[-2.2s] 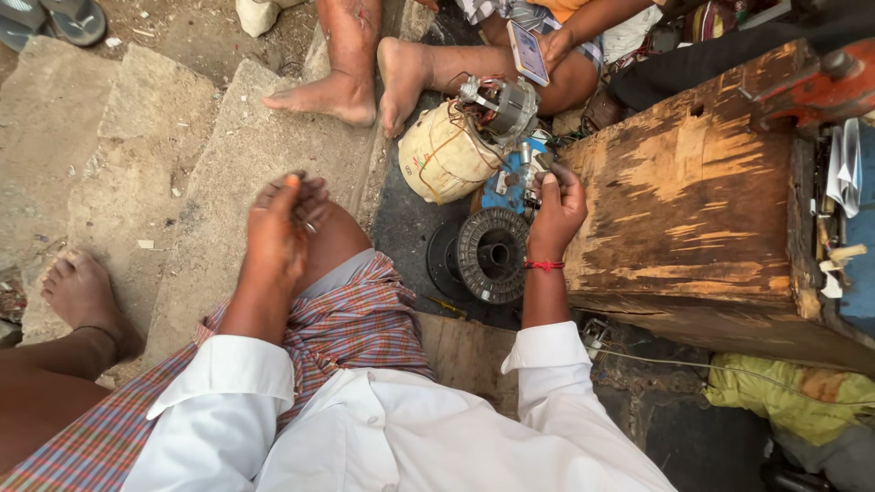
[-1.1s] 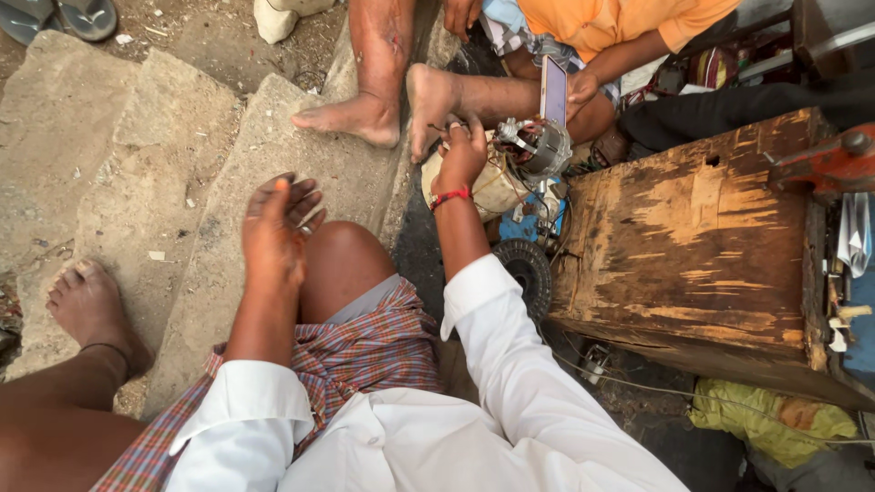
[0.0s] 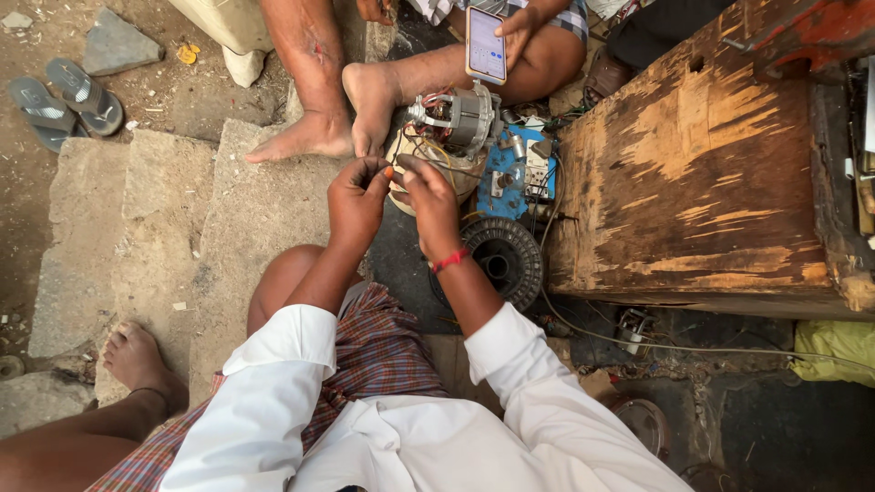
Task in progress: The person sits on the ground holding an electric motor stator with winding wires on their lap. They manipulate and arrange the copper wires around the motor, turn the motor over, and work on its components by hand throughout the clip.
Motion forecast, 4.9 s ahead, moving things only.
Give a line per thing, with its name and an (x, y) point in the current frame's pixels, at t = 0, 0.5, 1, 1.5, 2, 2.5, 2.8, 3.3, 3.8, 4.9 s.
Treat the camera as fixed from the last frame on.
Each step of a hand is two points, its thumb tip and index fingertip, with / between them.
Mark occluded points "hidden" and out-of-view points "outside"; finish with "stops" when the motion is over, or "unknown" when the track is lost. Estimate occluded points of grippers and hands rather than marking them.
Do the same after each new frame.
left hand: (393, 160)/(392, 156) (417, 174)/(413, 155) (418, 171)/(419, 160) (423, 172)/(423, 160) (422, 172)/(420, 163) (410, 171)/(410, 163) (405, 171)/(405, 163) (405, 173)/(404, 160) (395, 151)/(394, 154) (276, 266)/(260, 240)
right hand: (403, 158)/(394, 138) (424, 163)/(420, 151) (434, 161)/(428, 153) (431, 160)/(424, 151) (427, 160)/(423, 150) (417, 171)/(419, 147) (469, 194)/(465, 180) (439, 196)/(437, 187) (460, 185)/(461, 177) (461, 142)/(461, 73)

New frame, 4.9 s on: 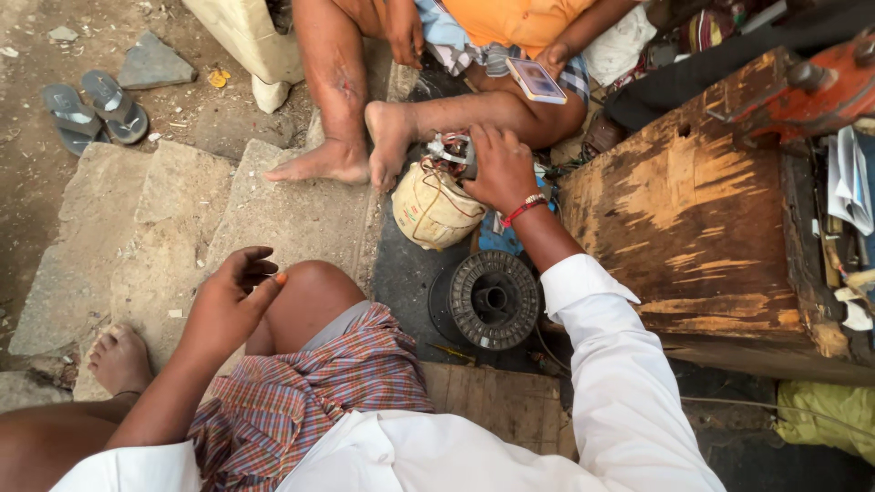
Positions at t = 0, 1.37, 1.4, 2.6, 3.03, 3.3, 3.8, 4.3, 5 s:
electric motor with coloured lead wires: (462, 154) (212, 210) (204, 210) (105, 190) (98, 187) (95, 185) (97, 180) (96, 187) (74, 197)
left hand: (281, 279)/(268, 254) (212, 249)/(210, 194) (209, 248)/(206, 194) (62, 212)/(50, 173) (62, 213)/(57, 175) (54, 211)/(53, 171) (54, 203)/(55, 168) (33, 199)/(52, 176) (17, 217)/(43, 178)
right hand: (466, 180)/(471, 120) (217, 247)/(205, 186) (207, 247)/(196, 187) (198, 223)/(196, 233) (192, 221)/(193, 231) (187, 221)/(189, 231) (193, 222)/(195, 230) (194, 228)/(194, 231) (171, 236)/(179, 229)

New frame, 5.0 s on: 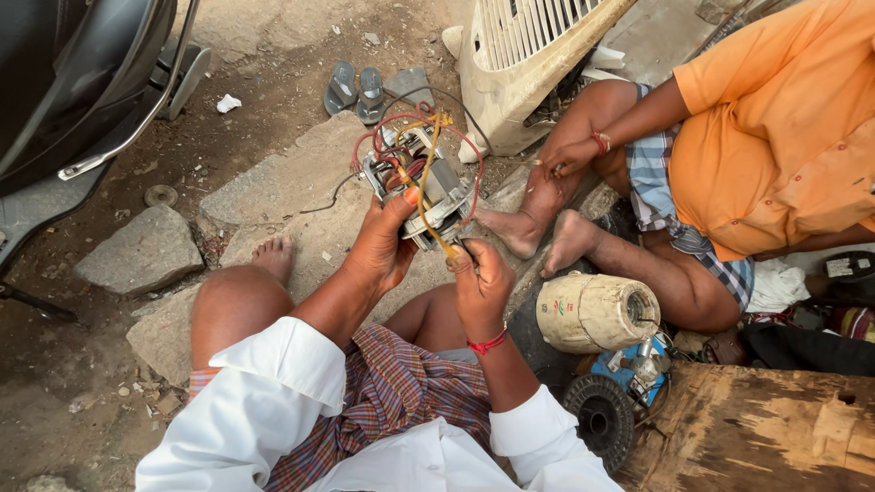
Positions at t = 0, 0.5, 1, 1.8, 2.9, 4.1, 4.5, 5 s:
electric motor with coloured lead wires: (420, 189) (421, 184) (418, 185) (423, 193) (413, 186) (411, 186) (412, 195) (413, 208)
left hand: (412, 189)/(412, 168) (417, 195)/(412, 170) (413, 191)/(406, 169) (418, 205)/(411, 172) (407, 197)/(399, 164) (397, 190)/(405, 165) (396, 202)/(424, 181) (385, 227)/(423, 199)
right hand: (457, 249)/(459, 247) (467, 241)/(453, 253) (470, 242)/(457, 249) (479, 241)/(463, 257) (458, 240)/(460, 246) (472, 238)/(450, 251) (453, 256)/(468, 249) (465, 272)/(462, 276)

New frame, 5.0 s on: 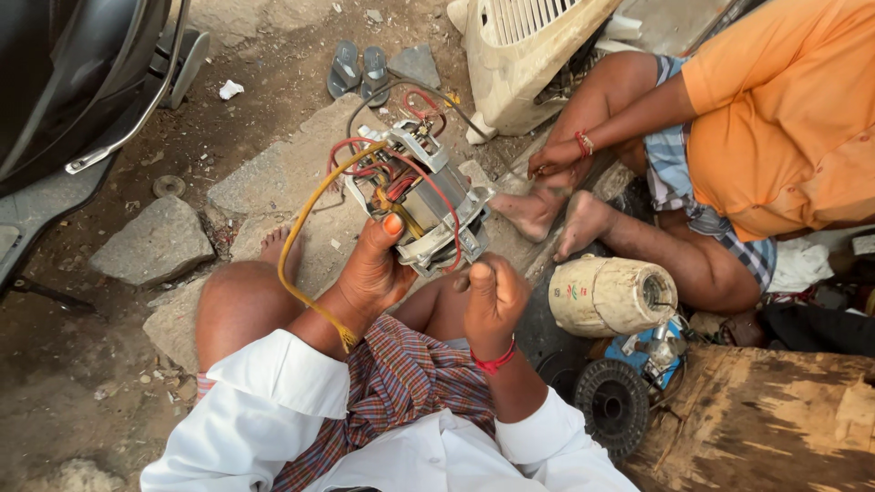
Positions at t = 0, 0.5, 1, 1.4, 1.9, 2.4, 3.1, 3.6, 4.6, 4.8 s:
electric motor with coloured lead wires: (420, 198) (415, 203) (398, 206) (397, 206) (396, 201) (400, 195) (402, 195) (405, 194) (421, 200) (420, 199)
left hand: (392, 220)/(431, 188) (383, 228)/(429, 191) (366, 231)/(418, 182) (362, 220)/(413, 186) (358, 211)/(402, 191) (379, 191)/(402, 179) (391, 196)/(405, 178) (396, 196)/(419, 182) (411, 206)/(422, 181) (408, 202)/(418, 178)
right hand: (475, 263)/(472, 266) (457, 268)/(478, 267) (439, 277)/(461, 268) (437, 272)/(459, 270) (438, 264)/(456, 263) (443, 247)/(460, 239) (449, 255)/(466, 249) (458, 249)/(470, 245) (465, 257)/(469, 258) (483, 248)/(462, 270)

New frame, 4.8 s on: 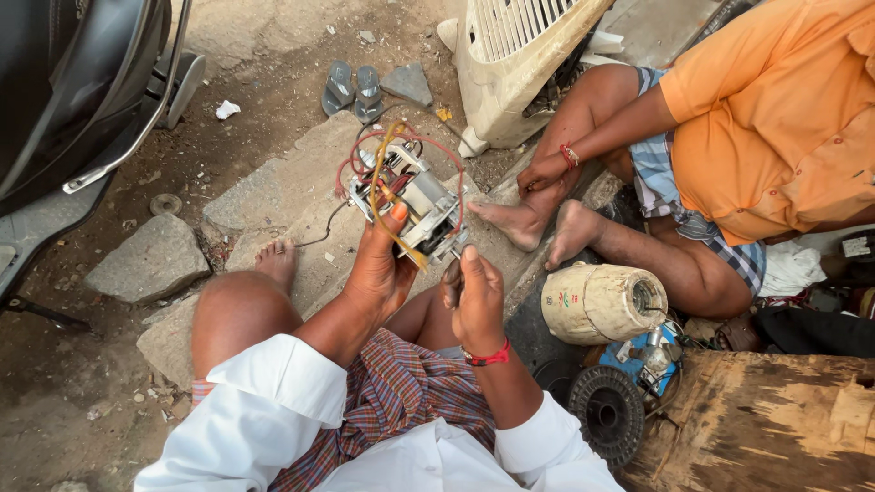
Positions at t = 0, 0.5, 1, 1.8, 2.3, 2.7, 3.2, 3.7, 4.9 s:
left hand: (399, 205)/(409, 183) (400, 206)/(420, 191) (407, 217)/(425, 191) (406, 212)/(414, 185) (403, 230)/(419, 192) (401, 223)/(418, 188) (411, 216)/(408, 183) (411, 220)/(418, 191) (391, 213)/(416, 197)
right hand: (474, 252)/(454, 274) (452, 260)/(468, 254) (461, 265)/(467, 266) (480, 265)/(467, 255) (478, 274)/(472, 245) (465, 273)/(460, 251) (469, 265)/(458, 263) (470, 268)/(461, 266) (449, 269)/(460, 268)

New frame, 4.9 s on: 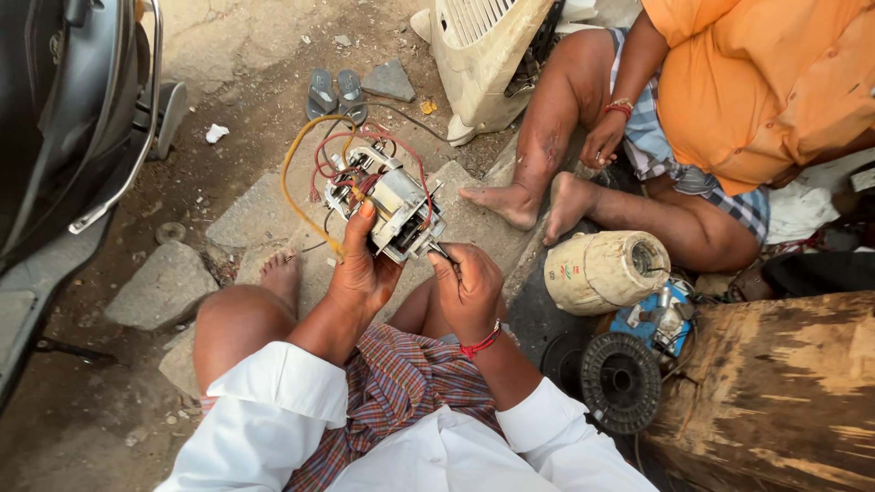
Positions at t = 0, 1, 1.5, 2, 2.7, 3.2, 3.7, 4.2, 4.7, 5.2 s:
electric motor with coloured lead wires: (387, 204) (386, 205) (388, 207) (389, 209) (393, 215) (393, 218) (398, 224) (403, 229) (404, 228) (397, 224)
left hand: (367, 205)/(393, 187) (369, 210)/(392, 188) (371, 215)/(394, 197) (372, 214)/(398, 192) (370, 217)/(399, 204) (380, 221)/(400, 201) (379, 236)/(407, 212) (383, 249)/(413, 205) (374, 251)/(411, 209) (371, 241)/(411, 200)
right hand: (432, 253)/(443, 250) (434, 256)/(444, 254) (455, 247)/(437, 269) (435, 260)/(448, 256) (432, 263)/(448, 263) (458, 253)/(436, 288) (456, 276)/(452, 241) (414, 286)/(475, 237) (417, 279)/(469, 233) (413, 273)/(464, 225)

